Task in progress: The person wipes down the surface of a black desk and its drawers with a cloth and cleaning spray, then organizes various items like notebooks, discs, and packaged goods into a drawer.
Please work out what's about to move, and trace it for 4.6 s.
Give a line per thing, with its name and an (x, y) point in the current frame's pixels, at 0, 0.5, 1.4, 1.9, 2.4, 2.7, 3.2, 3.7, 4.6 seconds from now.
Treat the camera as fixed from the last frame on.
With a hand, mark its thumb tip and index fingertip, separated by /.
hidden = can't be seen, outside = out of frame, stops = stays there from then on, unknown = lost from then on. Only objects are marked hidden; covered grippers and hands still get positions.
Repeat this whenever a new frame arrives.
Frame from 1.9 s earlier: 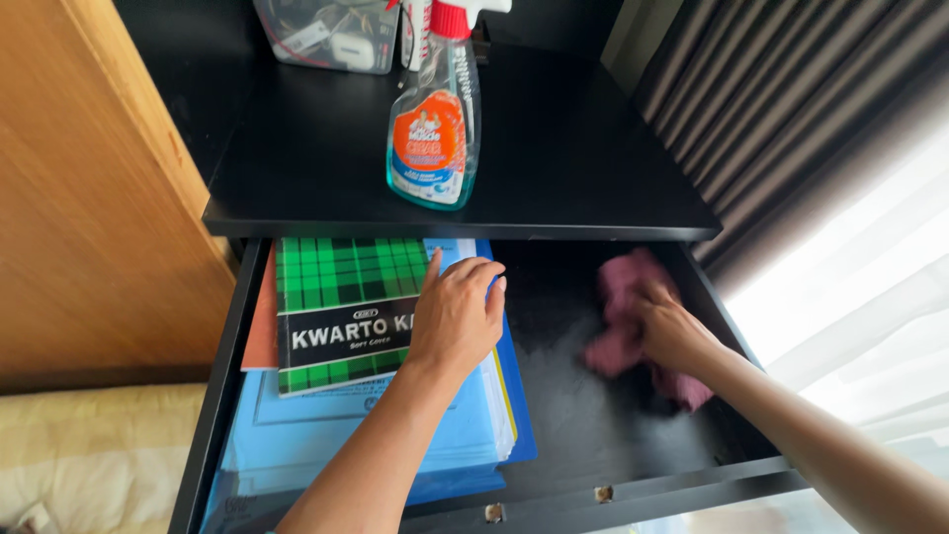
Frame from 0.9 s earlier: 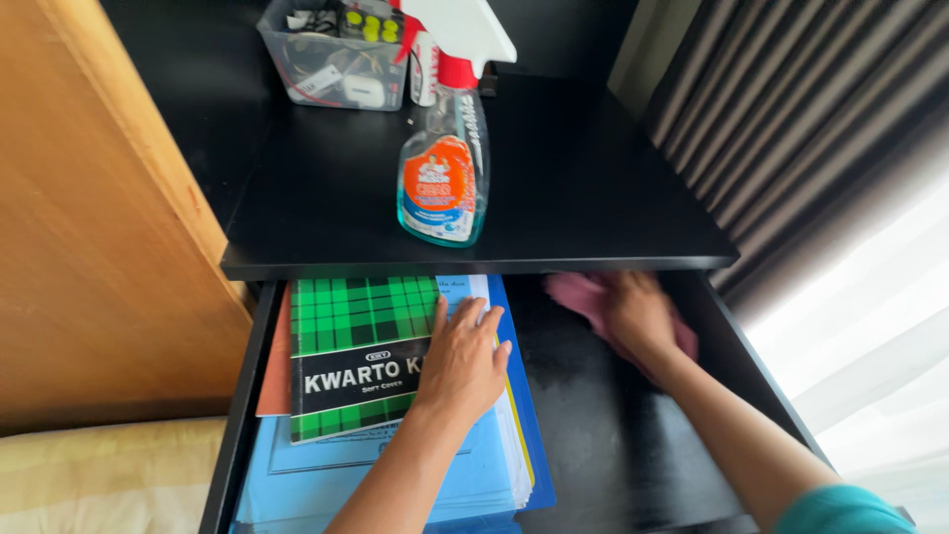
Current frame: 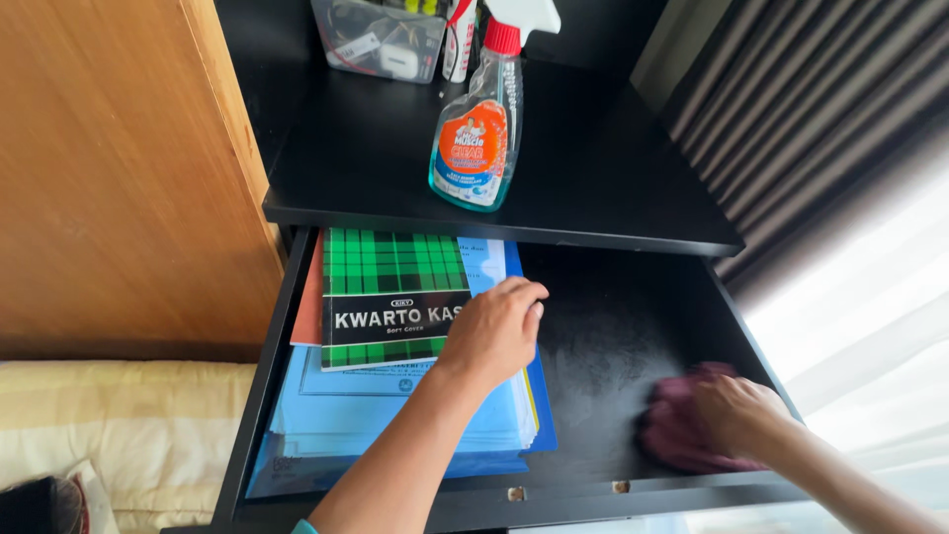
pink cleaning cloth: (694, 421) (640, 326) (589, 442) (574, 303) (614, 272) (596, 323) (522, 355) outside (192, 449)
left hand: (533, 303)/(537, 286) (550, 321)/(555, 312) (518, 308)/(525, 299) (530, 323)/(508, 280) (534, 328)/(515, 279) (538, 328)/(518, 276) (542, 291)/(493, 240) outside (347, 320)/(314, 280)
right hand: (659, 434)/(641, 418) (647, 315)/(638, 272) (614, 433)/(594, 432) (570, 289)/(566, 277) (607, 239)/(621, 233) (567, 327)/(559, 297) (531, 245)/(506, 255) (450, 319)/(460, 309) (510, 285)/(545, 285)

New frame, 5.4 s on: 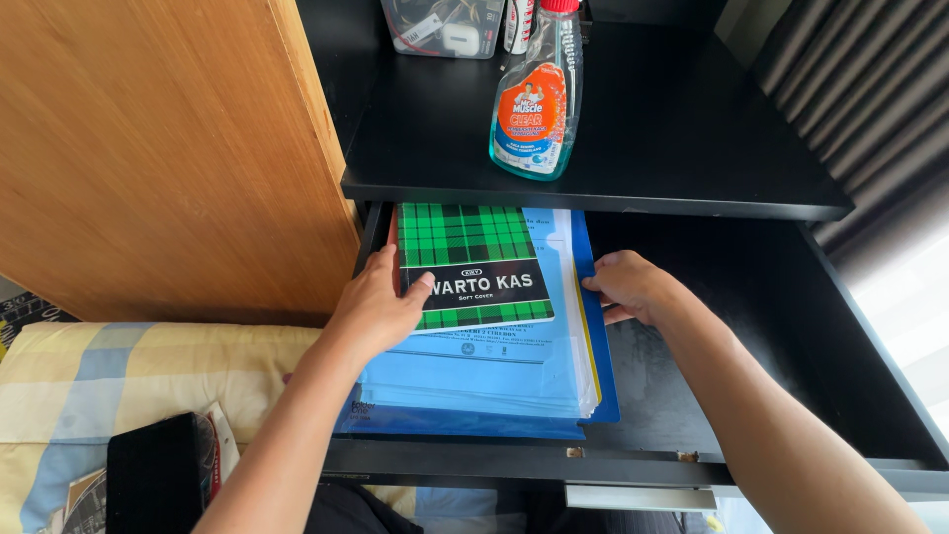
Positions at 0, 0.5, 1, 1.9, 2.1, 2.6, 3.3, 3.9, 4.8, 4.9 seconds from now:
stack of blue folders with green notebook: (477, 319) (493, 319) (485, 320) (702, 338) (717, 334) (756, 327) (755, 323) (761, 330) (726, 326) (726, 326)
left hand: (429, 275)/(385, 241) (443, 256)/(379, 239) (426, 243)/(372, 245) (636, 244)/(583, 244) (638, 242)/(587, 247) (662, 253)/(602, 262) (640, 246)/(601, 246) (616, 233)/(626, 243) (279, 357)/(286, 312) (102, 460)/(125, 416)
right hand: (585, 276)/(592, 266) (582, 255)/(586, 271) (575, 248)/(580, 267) (769, 251)/(759, 270) (790, 253)/(809, 262) (692, 227)/(711, 227) (647, 250)/(685, 207) (670, 245)/(689, 215) (289, 387)/(275, 347) (125, 504)/(97, 473)

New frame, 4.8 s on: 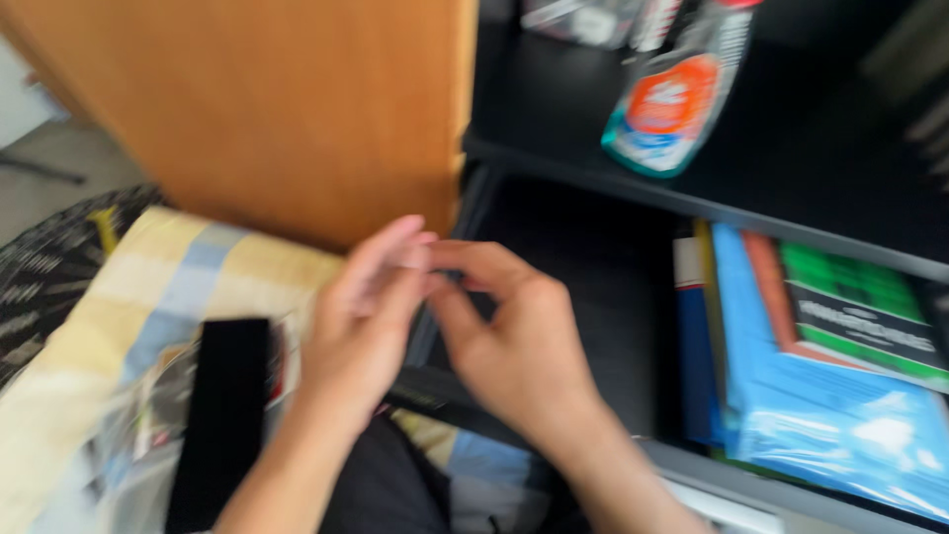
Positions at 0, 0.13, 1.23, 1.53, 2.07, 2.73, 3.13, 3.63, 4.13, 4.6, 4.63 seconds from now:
pink cleaning cloth: (457, 295) (457, 295) (311, 240) (635, 288) (540, 249) (547, 242) (572, 302) (611, 273) (495, 247) (554, 251) (580, 261)
left hand: (416, 266)/(419, 233) (246, 320)/(261, 292) (258, 250)/(341, 222) (589, 180)/(584, 165) (485, 206)/(464, 189) (495, 194)/(467, 175) (495, 189)/(465, 176) (497, 191)/(468, 181) (444, 148)/(435, 143) (533, 214)/(508, 176) (534, 217)/(508, 178)
right hand: (435, 287)/(428, 252) (276, 354)/(258, 323) (262, 285)/(234, 238) (660, 182)/(693, 129) (518, 211)/(528, 187) (515, 211)/(527, 208) (539, 285)/(530, 247) (590, 227)/(605, 221) (483, 234)/(457, 210) (538, 233)/(540, 214) (558, 230)/(562, 217)

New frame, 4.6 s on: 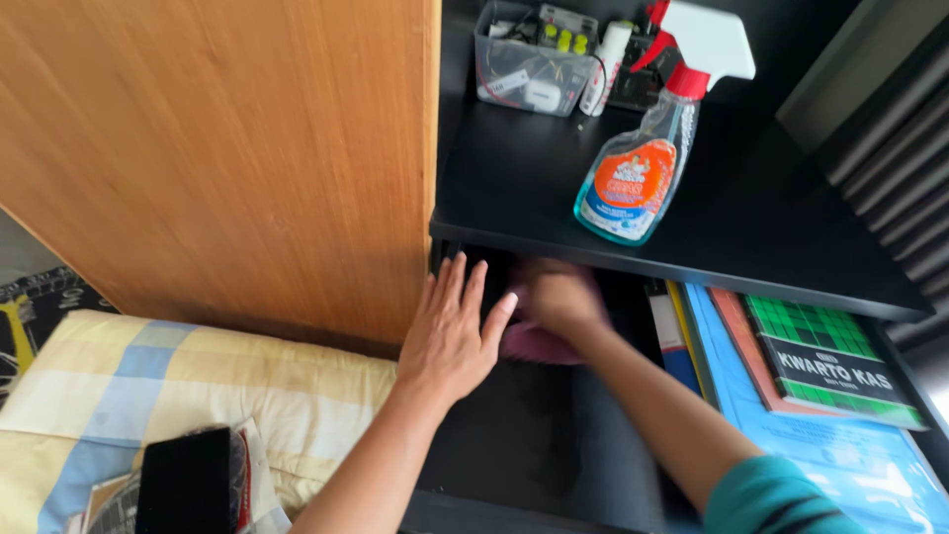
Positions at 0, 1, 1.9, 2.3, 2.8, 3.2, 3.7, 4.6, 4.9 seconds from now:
pink cleaning cloth: (549, 314) (530, 460) (558, 313) (566, 319) (482, 318) (408, 465) (556, 442) (588, 317) (515, 307)
left hand: (508, 301)/(475, 259) (510, 298)/(477, 258) (489, 281)/(461, 254) (477, 278)/(450, 252) (398, 250)/(402, 238) (377, 240)/(397, 252) (495, 310)/(469, 278) (521, 307)/(493, 274) (524, 303)/(498, 269)
right hand: (525, 293)/(527, 278) (562, 493)/(539, 498) (509, 269)/(521, 258) (514, 286)/(522, 276) (486, 276)/(472, 257) (464, 491)/(428, 496) (567, 478)/(532, 485) (561, 277)/(575, 274) (480, 285)/(484, 267)

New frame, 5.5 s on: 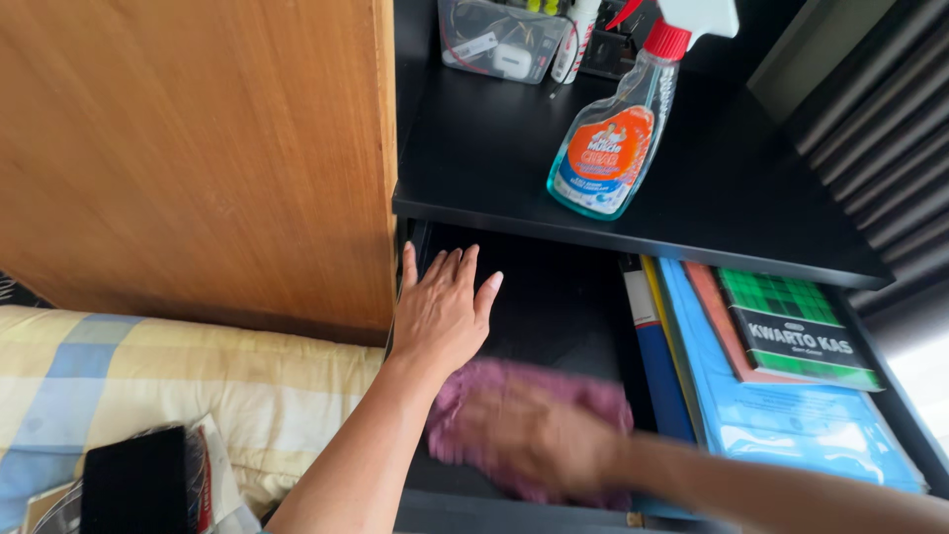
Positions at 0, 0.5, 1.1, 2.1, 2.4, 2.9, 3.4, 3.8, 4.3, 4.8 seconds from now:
pink cleaning cloth: (526, 427) (553, 359) (595, 445) (742, 474) (853, 512) (716, 470) (549, 479) outside outside outside
long flat black case: (135, 487) (135, 487) (135, 487) (135, 487) (135, 487) (135, 487) (135, 487) outside (176, 532) outside
left hand: (494, 273)/(468, 244) (490, 272)/(464, 244) (477, 254)/(463, 239) (650, 481)/(605, 385) (639, 527)/(629, 467) outside/(641, 486) (596, 489)/(561, 488) (189, 519)/(148, 491) outside/(120, 518) outside
right hand: (534, 306)/(535, 278) (512, 370)/(493, 343) (609, 455)/(576, 460) (748, 529)/(702, 486) (903, 491)/(917, 484) (658, 400)/(675, 413) (538, 391)/(551, 398) outside (246, 499)/(258, 476) (256, 423)/(283, 434)

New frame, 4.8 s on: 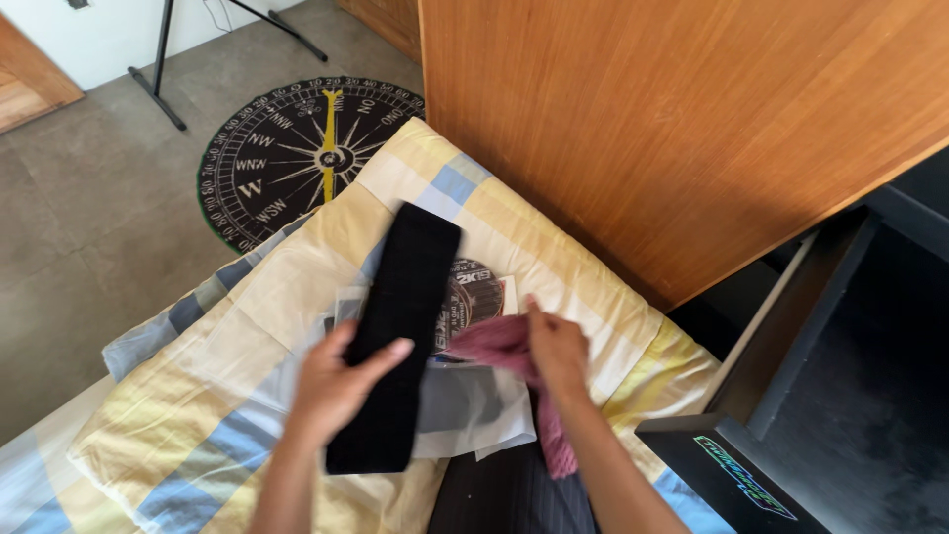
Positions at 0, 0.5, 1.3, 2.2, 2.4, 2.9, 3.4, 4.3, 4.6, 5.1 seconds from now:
long flat black case: (393, 338) (258, 376) (267, 372) (267, 372) (267, 372) (267, 372) (267, 372) (267, 372) (267, 372) hidden
frosted white plastic pouch: (467, 403) (467, 403) (419, 393) (418, 347) (423, 335) (420, 323) (421, 272) (466, 230) (481, 278) (441, 334)
black item in clear plastic bag: hidden hidden hidden (392, 389) (390, 379) (392, 380) (388, 383) (278, 416) (289, 417) (201, 392)
left hand: (401, 350)/(386, 343) (259, 373)/(206, 368) (358, 349)/(324, 334) (331, 323)/(362, 329) (347, 358)/(358, 364) (362, 372)/(323, 358) (373, 383)/(317, 354) (169, 452)/(194, 392) (154, 460)/(181, 406) (103, 459)/(114, 433)
right hand: (531, 299)/(531, 320) (441, 350)/(455, 304) (421, 350)/(429, 283) (419, 338)/(398, 303) (442, 320)/(424, 288) (450, 306)/(439, 269) (475, 250)/(474, 219) (529, 218)/(529, 192) (551, 231)/(554, 210) (500, 372)/(477, 345)

